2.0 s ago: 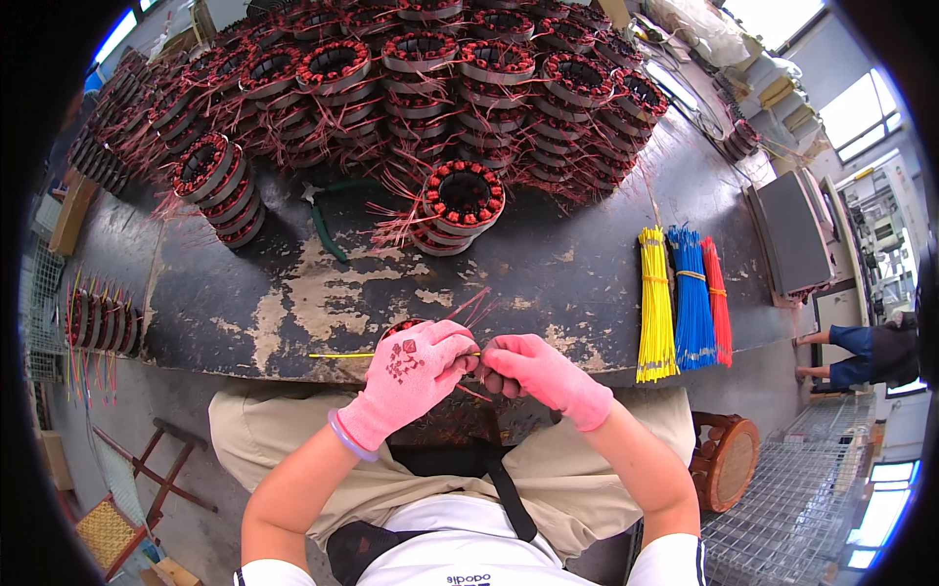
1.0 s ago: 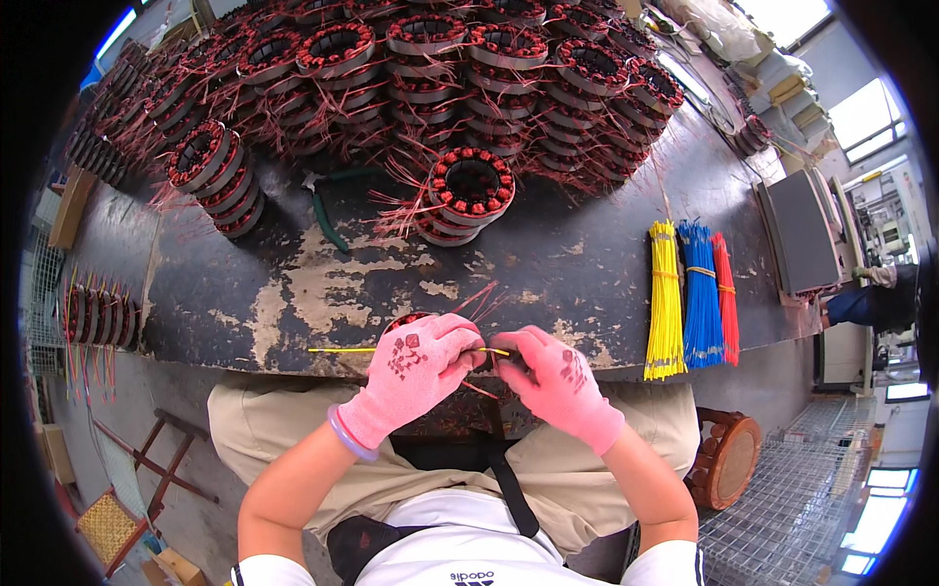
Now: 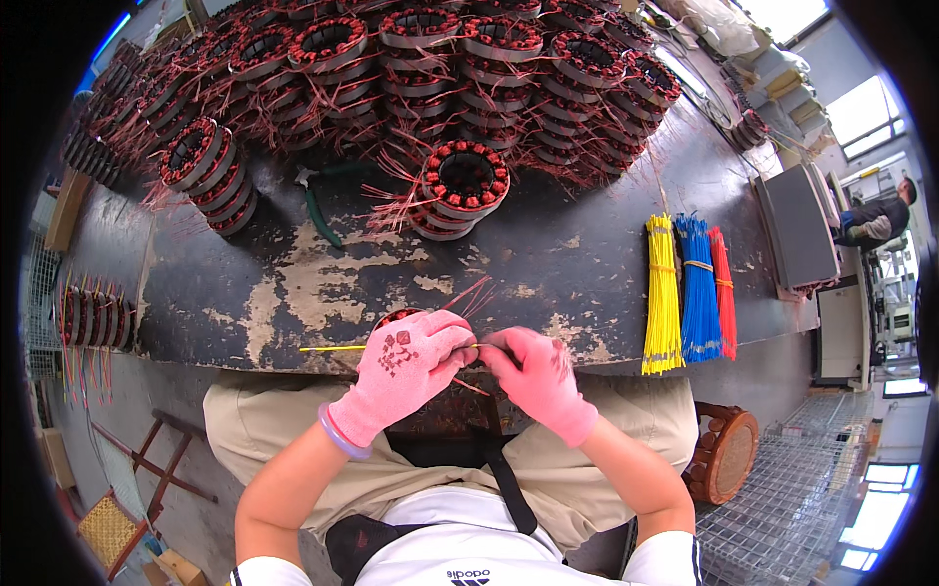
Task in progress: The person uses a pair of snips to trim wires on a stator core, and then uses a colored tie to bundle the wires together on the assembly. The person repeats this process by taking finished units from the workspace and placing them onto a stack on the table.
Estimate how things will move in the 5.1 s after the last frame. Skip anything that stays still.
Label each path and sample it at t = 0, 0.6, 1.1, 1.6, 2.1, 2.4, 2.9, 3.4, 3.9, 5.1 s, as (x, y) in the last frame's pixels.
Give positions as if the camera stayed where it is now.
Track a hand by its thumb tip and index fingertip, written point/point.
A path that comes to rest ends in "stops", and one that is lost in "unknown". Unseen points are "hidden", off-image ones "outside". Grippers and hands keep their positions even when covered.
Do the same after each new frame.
stator core with red windings: (403, 330) (404, 330) (402, 330) (404, 330) (405, 331) (421, 361) (414, 364) (410, 361) (424, 362) (407, 356)
yellow lead wire: (367, 347) (367, 347) (367, 348) (367, 348) (365, 347) (339, 345) (411, 344) (412, 343) (368, 349) (368, 349)
blue lead wire: hidden hidden hidden hidden hidden hidden hidden (714, 311) (363, 367) (359, 357)
left hand: (463, 355)/(465, 343) (463, 359)/(466, 348) (464, 361)/(465, 349) (463, 362)/(467, 351) (463, 358)/(466, 346) (433, 335)/(447, 313) (428, 327)/(438, 304) (427, 329)/(435, 303) (425, 361)/(441, 343) (458, 347)/(460, 335)
right hand: (484, 354)/(481, 340) (480, 355)/(485, 360) (491, 356)/(483, 373) (486, 355)/(487, 357) (491, 370)/(473, 348) (484, 371)/(456, 348) (699, 349)/(696, 375) (730, 367)/(718, 387) (517, 338)/(519, 333) (490, 350)/(488, 335)

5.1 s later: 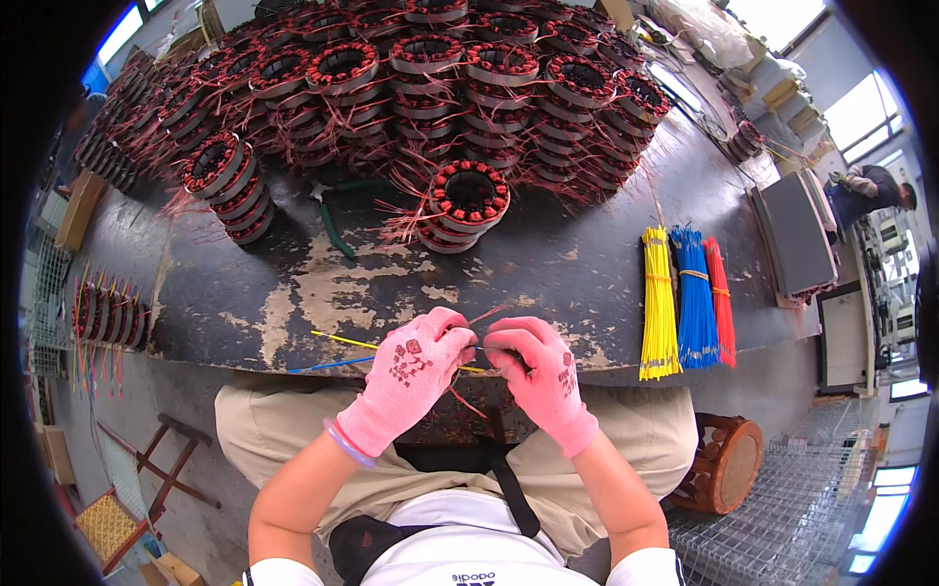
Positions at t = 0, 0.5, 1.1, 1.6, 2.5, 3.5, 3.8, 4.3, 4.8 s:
stator core with red windings: (415, 359) (407, 344) (407, 343) (409, 342) (412, 343) (412, 346) (412, 345) (405, 337) (405, 339)
left hand: (464, 352)/(465, 340) (468, 359)/(469, 343) (472, 361)/(474, 346) (477, 364)/(475, 349) (472, 365)/(476, 350) (478, 371)/(474, 357) (477, 372)/(475, 357) (463, 365)/(465, 353) (467, 368)/(468, 352)
right hand: (494, 355)/(492, 340) (492, 344)/(488, 332) (495, 362)/(491, 336) (501, 367)/(492, 344) (501, 362)/(500, 359) (505, 369)/(504, 356) (496, 363)/(501, 366) (524, 377)/(528, 359) (492, 368)/(492, 368)

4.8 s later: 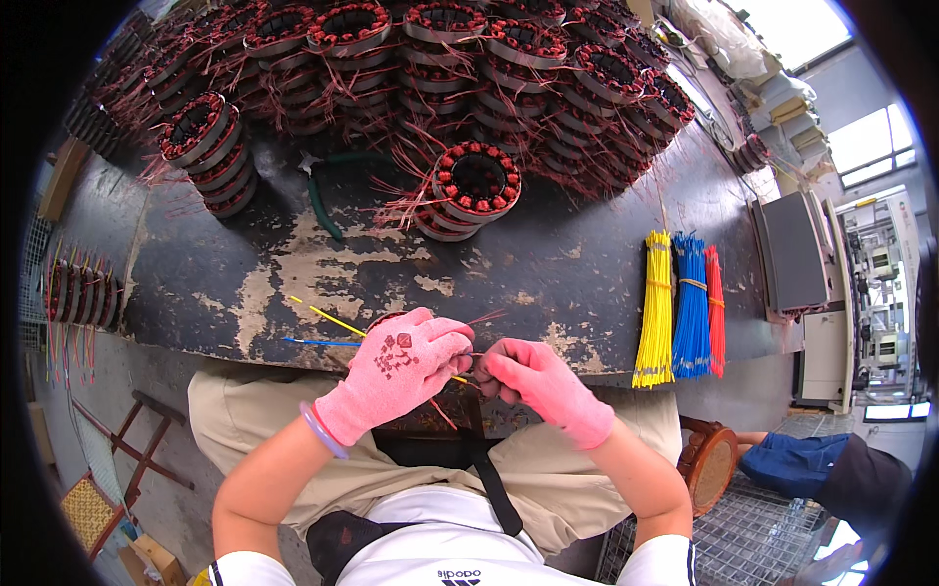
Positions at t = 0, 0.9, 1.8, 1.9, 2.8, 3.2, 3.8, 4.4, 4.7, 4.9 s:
stator core with red windings: (393, 331) (394, 333) (398, 358) (405, 356) (413, 360) (418, 362) (410, 371) hidden hidden hidden
yellow lead wire: (362, 334) (362, 334) (413, 357) (410, 356) (372, 328) stops
blue lead wire: (359, 344) (357, 344) (387, 345) (394, 343) (363, 333) stops
red lead wire: hidden hidden hidden (715, 320) (588, 319) (367, 340) (343, 328) (356, 326) stops
left hand: (458, 365)/(461, 349) (458, 362)/(463, 347) (412, 334)/(432, 311) (410, 332)/(428, 310) (556, 389)/(592, 367) (429, 337)/(443, 314) (441, 341)/(454, 320) (458, 345)/(459, 329) stops
right hand: (485, 366)/(483, 366) (490, 370)/(476, 347) (664, 345)/(666, 350) (717, 363)/(715, 379) (651, 416)/(677, 416) (499, 338)/(496, 329) (483, 338)/(484, 325) (478, 326)/(475, 318) (485, 338)/(488, 310) (480, 346)/(478, 315)

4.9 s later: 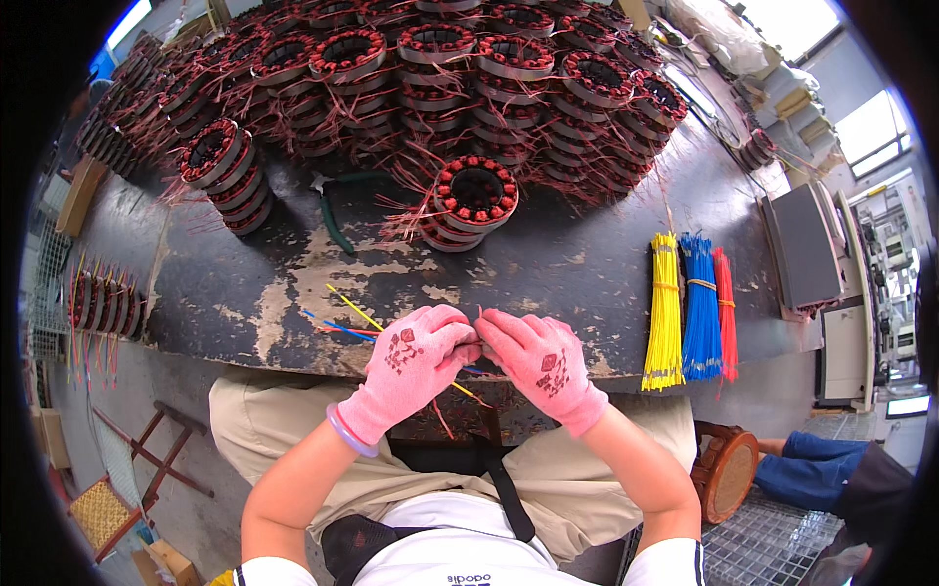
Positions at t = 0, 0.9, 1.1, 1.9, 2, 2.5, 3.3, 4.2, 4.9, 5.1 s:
right hand: (488, 353)/(485, 322) (489, 356)/(481, 331) (495, 354)/(484, 331) (492, 349)/(491, 324) (492, 347)/(486, 343) (488, 340)/(490, 353) (503, 350)/(489, 323) (549, 338)/(557, 346) (493, 357)/(491, 358) (483, 357)/(487, 346)

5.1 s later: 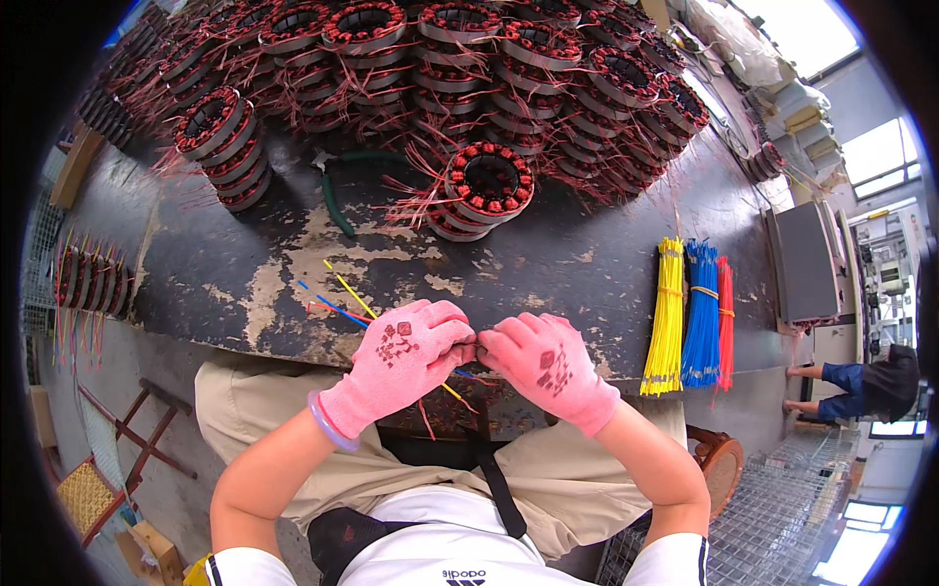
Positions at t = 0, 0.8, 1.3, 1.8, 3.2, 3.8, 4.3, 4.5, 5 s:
stator core with red windings: hidden hidden hidden hidden (321, 328) (295, 319) (329, 320) (388, 318) (433, 314)
yellow lead wire: (374, 316) (374, 316) (374, 316) (374, 316) (285, 318) (261, 314) (304, 314) (374, 312) (434, 311)
blue lead wire: (365, 325) (365, 325) (365, 325) (365, 325) (287, 327) (273, 323) (311, 321) (376, 313) (424, 309)
red lead wire: (368, 319) (368, 323) (371, 323) (370, 322) (314, 317) (289, 319) (327, 311) (385, 305) (430, 303)
green-handled snips: (335, 177) (335, 177) (335, 177) (335, 177) (352, 171) (346, 167) (479, 316) (515, 351) (537, 346)
left hand: (464, 355)/(464, 343) (461, 356)/(463, 345) (463, 355)/(464, 345) (459, 355)/(464, 345) (344, 365)/(320, 287) (327, 360)/(303, 282) (354, 366)/(336, 281) (402, 364)/(396, 277) (425, 365)/(446, 282)
right hand: (483, 353)/(488, 342) (498, 355)/(492, 328) (492, 356)/(486, 363) (484, 351)/(482, 346) (331, 220)/(370, 158) (332, 198)/(363, 162) (498, 339)/(455, 334) (526, 367)/(492, 365) (533, 355)/(515, 367)

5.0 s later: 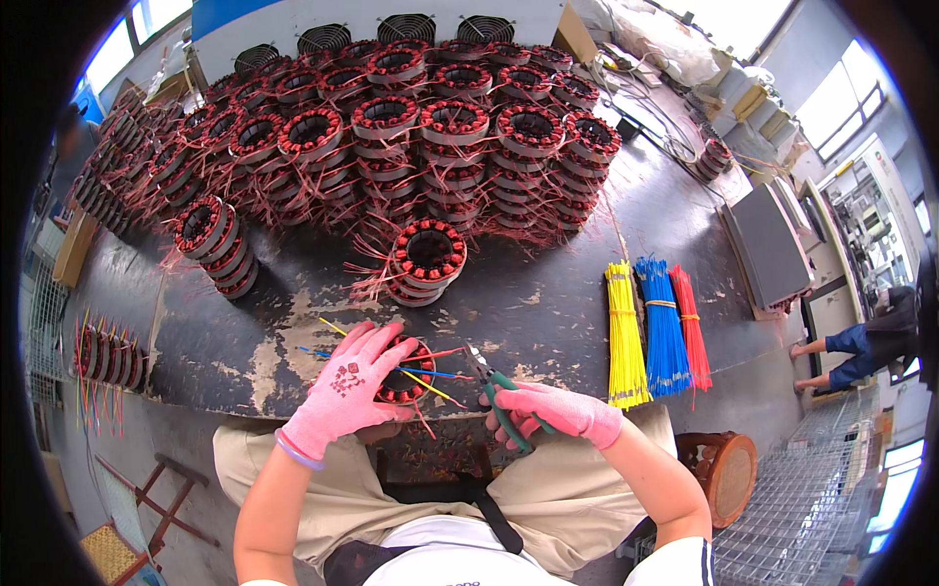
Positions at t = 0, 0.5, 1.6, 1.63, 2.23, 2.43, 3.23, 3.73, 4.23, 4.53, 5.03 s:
stator core with red windings: (402, 371) (396, 374) (396, 374) (396, 374) (396, 374) (396, 374) (398, 368) (398, 365) (385, 357) stops
yellow lead wire: (399, 368) (377, 367) (377, 367) (377, 367) (377, 367) (377, 367) (393, 363) (392, 358) (382, 354) (376, 349) (373, 351)
blue lead wire: (396, 368) (385, 368) (385, 368) (385, 368) (385, 368) (385, 368) (393, 363) (392, 360) (386, 351) (380, 349) (376, 351)
red lead wire: (401, 362) (382, 368) (382, 368) (382, 368) (382, 368) (382, 368) (399, 356) (399, 354) (384, 344) (376, 346) (373, 347)
green-handled snips: (496, 385) (490, 383) (501, 380) (500, 378) (501, 378) (498, 378) (492, 379) (491, 378) (490, 356) (479, 367) (479, 360)
short stack of stator cores: (425, 262) (425, 262) (425, 262) (422, 263) (295, 277) (252, 271) (241, 269) stops
taller stack of stator cores: (219, 246) (207, 254) (183, 244) stops
left hand: (405, 415)/(410, 342) (257, 302)/(262, 279) (380, 306)/(362, 267) (383, 307)/(365, 271) (262, 294)/(256, 287) (226, 306)/(220, 307) (402, 407)/(417, 334) (400, 405)/(416, 333) (399, 393)/(387, 320) (389, 392)/(385, 319) (394, 391)/(377, 320)
right hand: (493, 393)/(484, 407) (506, 397)/(490, 401) (509, 394)/(492, 398) (508, 395)/(492, 399) (510, 392)/(494, 397) (510, 391)/(492, 399) (488, 392)/(485, 403) (488, 389)/(489, 406) (488, 369)/(478, 378) (478, 379)/(468, 388) (477, 369)/(469, 380)

